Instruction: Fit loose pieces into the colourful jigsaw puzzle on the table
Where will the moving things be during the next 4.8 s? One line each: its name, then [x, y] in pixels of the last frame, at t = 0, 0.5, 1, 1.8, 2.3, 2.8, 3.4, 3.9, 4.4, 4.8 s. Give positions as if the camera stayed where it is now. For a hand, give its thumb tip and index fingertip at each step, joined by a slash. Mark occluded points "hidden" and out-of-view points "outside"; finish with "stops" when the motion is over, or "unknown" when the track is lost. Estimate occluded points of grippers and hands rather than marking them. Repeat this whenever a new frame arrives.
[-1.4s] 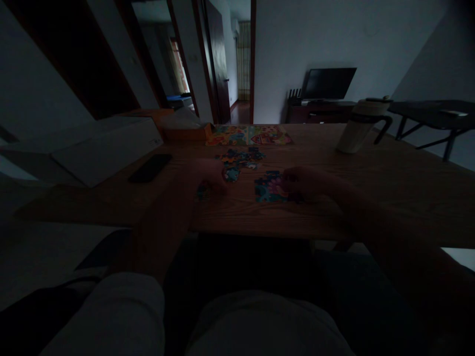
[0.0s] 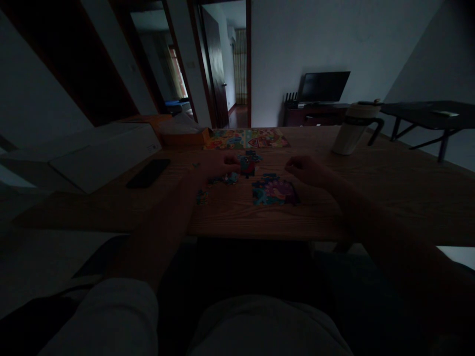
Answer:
red and teal jigsaw piece: [247, 169] [265, 178] [270, 185] [253, 191] [236, 187] [230, 193] stops
left hand: [242, 169]/[240, 169] [262, 182]/[262, 178] [266, 188]/[270, 176] [250, 199]/[253, 187] [242, 195]/[237, 188] [232, 197]/[228, 190] [230, 189]/[227, 183] [226, 167]/[223, 163] unknown
right hand: [284, 169]/[285, 173] [275, 175]/[278, 183] [268, 180]/[272, 189] [273, 188]/[274, 187] [280, 181]/[278, 172] [279, 182]/[277, 175] [277, 186]/[276, 178] [263, 211]/[254, 189] [267, 203]/[261, 187] [279, 167]/[278, 161]

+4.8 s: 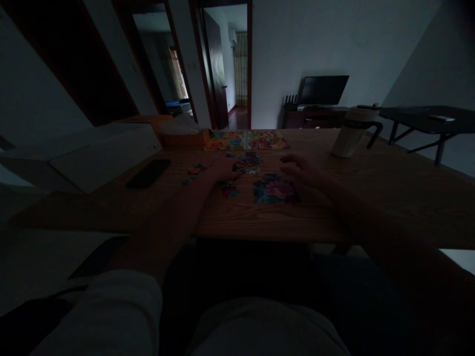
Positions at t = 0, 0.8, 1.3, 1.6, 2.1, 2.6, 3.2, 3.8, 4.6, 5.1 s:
dark patterned jigsaw piece: [237, 168] [259, 172] [256, 181] stops
left hand: [243, 174]/[242, 165] [263, 169]/[268, 161] [259, 176]/[262, 173] [259, 182]/[262, 177] [258, 184]/[263, 184] [257, 186]/[268, 187] [264, 201]/[265, 186] [273, 213]/[269, 187] [259, 159]/[258, 155] unknown
right hand: [279, 169]/[277, 162] [281, 197]/[272, 182] [284, 201]/[274, 182] [284, 200]/[275, 184] [282, 195]/[275, 186] [282, 193]/[276, 186] [285, 167]/[284, 170] [283, 171]/[283, 171] [283, 168]/[283, 165] [282, 168]/[280, 168]

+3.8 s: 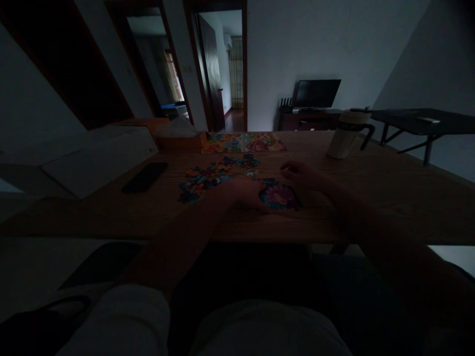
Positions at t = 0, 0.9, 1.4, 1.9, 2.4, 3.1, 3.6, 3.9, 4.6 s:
dark navy jigsaw piece: hidden hidden hidden [238, 163] [242, 166] [279, 170] [282, 179] stops
left hand: [272, 214]/[268, 189] [257, 162]/[255, 157] unknown

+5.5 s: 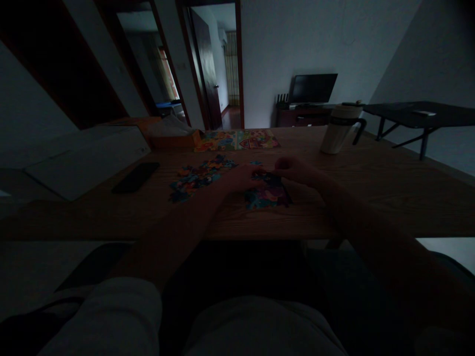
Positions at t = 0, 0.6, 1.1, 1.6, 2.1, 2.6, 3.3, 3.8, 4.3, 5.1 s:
dark navy jigsaw piece: [267, 176] [234, 165] [188, 164] [194, 166] hidden hidden hidden hidden hidden hidden
dark teal jigsaw piece: hidden hidden hidden hidden hidden hidden [231, 152] [261, 161] [276, 163] [279, 173]
left hand: [266, 185]/[267, 175] [237, 156]/[238, 160] [188, 159]/[189, 159] [191, 159]/[194, 159] [206, 170]/[206, 168] unknown
right hand: [272, 172]/[277, 173] [265, 194]/[261, 184] [255, 211]/[248, 194] [259, 207]/[252, 189] [259, 207]/[251, 188] [258, 203]/[250, 188] [262, 176]/[262, 170] [264, 167]/[265, 170] [276, 160]/[270, 157] [276, 169]/[272, 171]

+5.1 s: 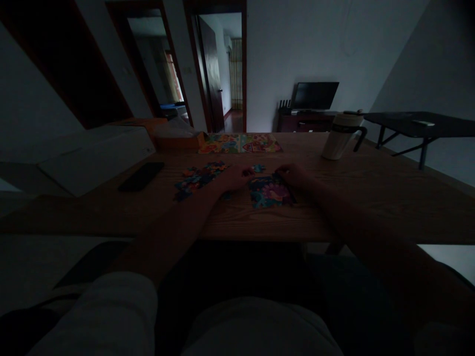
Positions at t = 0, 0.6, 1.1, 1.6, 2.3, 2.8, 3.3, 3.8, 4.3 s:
partly assembled jigsaw section: [272, 192] [272, 192] [272, 192] [272, 192] [272, 192] [275, 193] [280, 187] stops
left hand: [253, 177]/[255, 176] [254, 180]/[255, 179] [254, 180]/[256, 179] [253, 179]/[255, 179] [252, 202]/[255, 187] [256, 202]/[256, 189] [262, 196]/[260, 186] [236, 184]/[236, 171] [230, 185]/[231, 173]
right hand: [278, 172]/[274, 174] [276, 176]/[277, 176] [277, 182]/[274, 178] [286, 170]/[280, 170] [286, 171]/[282, 170] [277, 183]/[276, 175] [283, 175]/[281, 171] [280, 201]/[271, 177] [279, 201]/[271, 178]

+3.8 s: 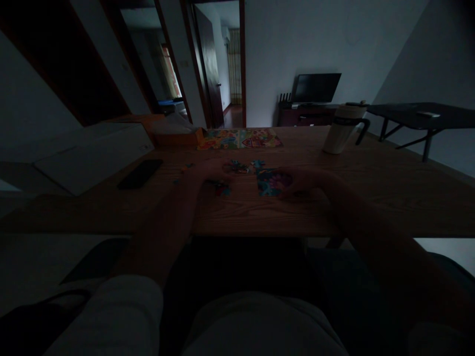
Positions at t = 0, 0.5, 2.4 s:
left hand: [235, 180]/[236, 168] [229, 181]/[231, 170] [244, 174]/[244, 166]

